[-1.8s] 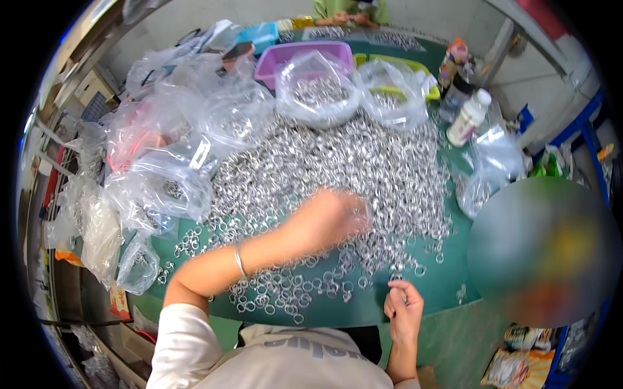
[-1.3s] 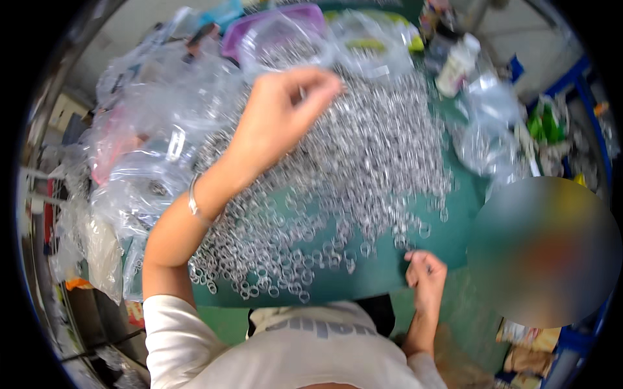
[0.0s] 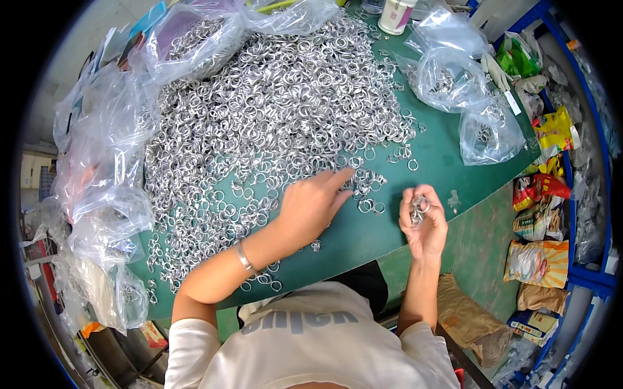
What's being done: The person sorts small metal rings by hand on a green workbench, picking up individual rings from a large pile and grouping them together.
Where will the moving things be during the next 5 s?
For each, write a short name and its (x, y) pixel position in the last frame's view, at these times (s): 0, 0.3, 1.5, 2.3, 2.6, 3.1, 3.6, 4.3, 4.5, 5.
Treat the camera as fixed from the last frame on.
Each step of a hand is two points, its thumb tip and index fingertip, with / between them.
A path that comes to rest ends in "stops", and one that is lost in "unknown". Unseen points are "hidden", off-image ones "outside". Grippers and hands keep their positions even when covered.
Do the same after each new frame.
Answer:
handful of silver rings: (419, 209) (398, 198) (406, 192) (411, 192) (399, 194) (406, 190) (386, 170) (341, 197) (344, 198) (351, 200)
small bunch of silver rings: hidden hidden (322, 177) hidden hidden (316, 190) hidden hidden hidden hidden
left hand: (347, 191)/(351, 176) (343, 203)/(349, 196) (328, 159)/(335, 157) (344, 197)/(344, 188) (342, 181)/(339, 173) (322, 189)/(329, 182) (332, 184)/(328, 166) (302, 204)/(310, 189) (291, 215)/(297, 200) (295, 209)/(296, 196)
right hand: (421, 194)/(415, 193) (383, 190)/(383, 181) (385, 180)/(379, 176) (394, 186)/(391, 180) (382, 190)/(386, 189) (406, 174)/(394, 168) (367, 165)/(370, 160) (328, 197)/(329, 184) (332, 213)/(328, 203) (332, 198)/(333, 188)

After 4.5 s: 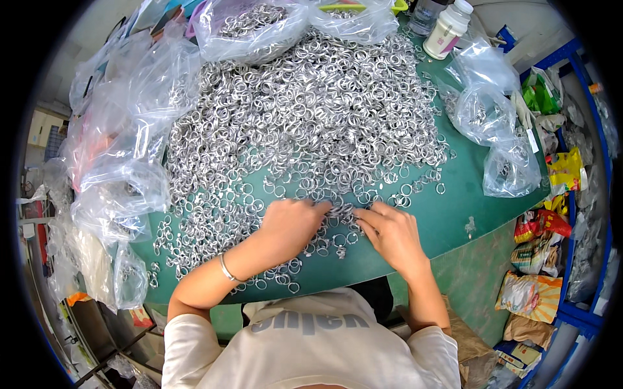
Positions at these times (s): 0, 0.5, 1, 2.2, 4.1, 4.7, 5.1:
handful of silver rings: (374, 210) (382, 213) (385, 208) (376, 207) hidden (338, 185) (369, 194)
left hand: (319, 218)/(326, 205) (324, 213)/(327, 200) (324, 200)/(323, 193) (291, 182)/(294, 184) (315, 186)/(315, 173) (308, 194)/(305, 182) (313, 190)/(305, 176)
right hand: (360, 223)/(358, 212) (364, 208)/(366, 199) (376, 204)/(380, 197) (384, 189)/(366, 183) (334, 199)/(335, 191) (327, 187)/(331, 171) (368, 172)/(350, 174)

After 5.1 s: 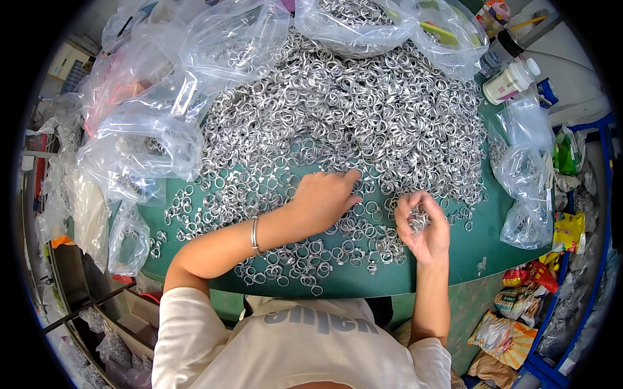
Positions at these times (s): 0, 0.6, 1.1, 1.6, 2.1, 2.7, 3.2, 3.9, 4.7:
handful of silver rings: (418, 219) (411, 206) (412, 213) (397, 215) (401, 221) (423, 220) (406, 227) (366, 231) (404, 230)
small bunch of silver rings: hidden (346, 183) (322, 182) (322, 203) (329, 213) (325, 216) (321, 218) (321, 221) hidden
left hand: (357, 198)/(352, 182) (361, 189)/(362, 179) (344, 176)/(344, 193) (330, 204)/(332, 196) (331, 218)/(334, 209) (321, 208)/(326, 198) (337, 226)/(340, 220) (343, 230)/(348, 230) (357, 242)/(355, 228)
right hand: (421, 198)/(404, 195) (390, 197)/(391, 191) (424, 199)/(412, 199) (372, 213)/(369, 204) (383, 220)/(383, 219) (419, 205)/(421, 195) (403, 217)/(394, 214) (345, 244)/(346, 219) (408, 212)/(403, 208)

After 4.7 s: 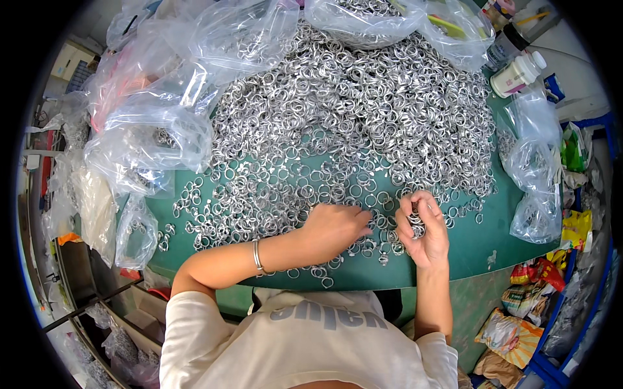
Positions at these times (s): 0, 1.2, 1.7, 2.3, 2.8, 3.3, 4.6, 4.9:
handful of silver rings: (416, 222) (380, 221) (351, 217) (355, 205) (398, 205) hidden (377, 192) (391, 203)
small bunch of silver rings: hidden hidden (285, 204) (273, 202) (280, 198) hidden hidden (309, 202)
left hand: (368, 234)/(366, 220) (322, 214)/(326, 207) (293, 202)/(300, 194) (295, 199)/(299, 193) (299, 196)/(305, 192) (335, 200)/(336, 187) (320, 184)/(319, 171) (315, 202)/(318, 191)
right hand: (420, 203)/(414, 199) (369, 217)/(372, 209) (335, 216)/(334, 203) (333, 208)/(336, 196) (377, 207)/(379, 203) (353, 197)/(353, 190) (362, 186)/(365, 181) (386, 192)/(380, 183)

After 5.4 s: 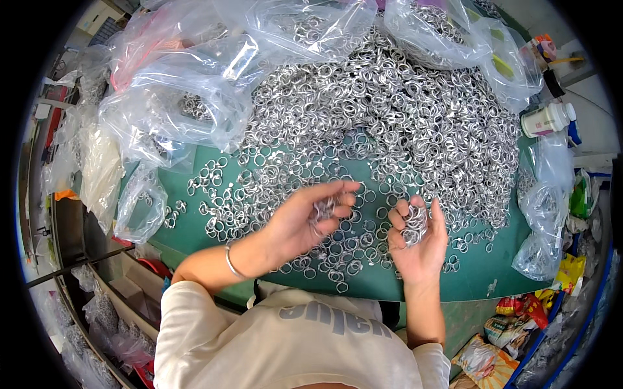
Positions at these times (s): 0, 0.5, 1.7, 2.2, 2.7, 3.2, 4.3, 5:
handful of silver rings: (415, 224) (376, 232) (397, 34) hidden hidden hidden hidden hidden
small bunch of silver rings: (324, 209) (355, 234) hidden hidden hidden hidden hidden hidden
few silver rings: hidden hidden hidden hidden hidden hidden (357, 261) (375, 250)
left hand: (337, 180)/(354, 185) (350, 201)/(381, 193) (387, 0)/(410, 13) (443, 21)/(446, 8) (324, 248)/(338, 226) (318, 264)/(336, 253) (363, 245)/(379, 236) (379, 259)/(381, 254)
right hand: (436, 199)/(417, 201) (399, 225)/(384, 211) (368, 238)/(360, 240) (386, 231)/(382, 232) (378, 231)/(381, 218) (434, 255)/(439, 248) (405, 241)/(412, 237) (440, 268)/(436, 258)

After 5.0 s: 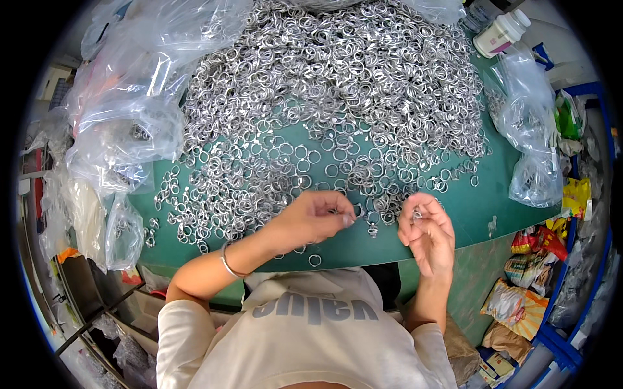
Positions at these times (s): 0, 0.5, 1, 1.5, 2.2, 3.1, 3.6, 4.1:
few silver rings: (336, 213) (309, 218) (331, 195) (354, 170) hidden hidden hidden hidden
few silver rings: (417, 214) (427, 208) (437, 202) (430, 193) hidden (431, 185) (433, 186) (448, 185)
left hand: (342, 222)/(345, 216) (307, 183)/(314, 195) (378, 192)/(381, 177) (364, 166)/(371, 171) (355, 182)/(354, 178) (400, 167)/(404, 153) (352, 178)/(360, 172) (393, 174)/(400, 164)
right hand: (416, 215)/(407, 206) (382, 227)/(375, 212) (440, 201)/(436, 192) (425, 187)/(426, 183) (405, 178)/(411, 179) (420, 186)/(424, 177) (423, 184)/(429, 177) (432, 171)/(435, 169)

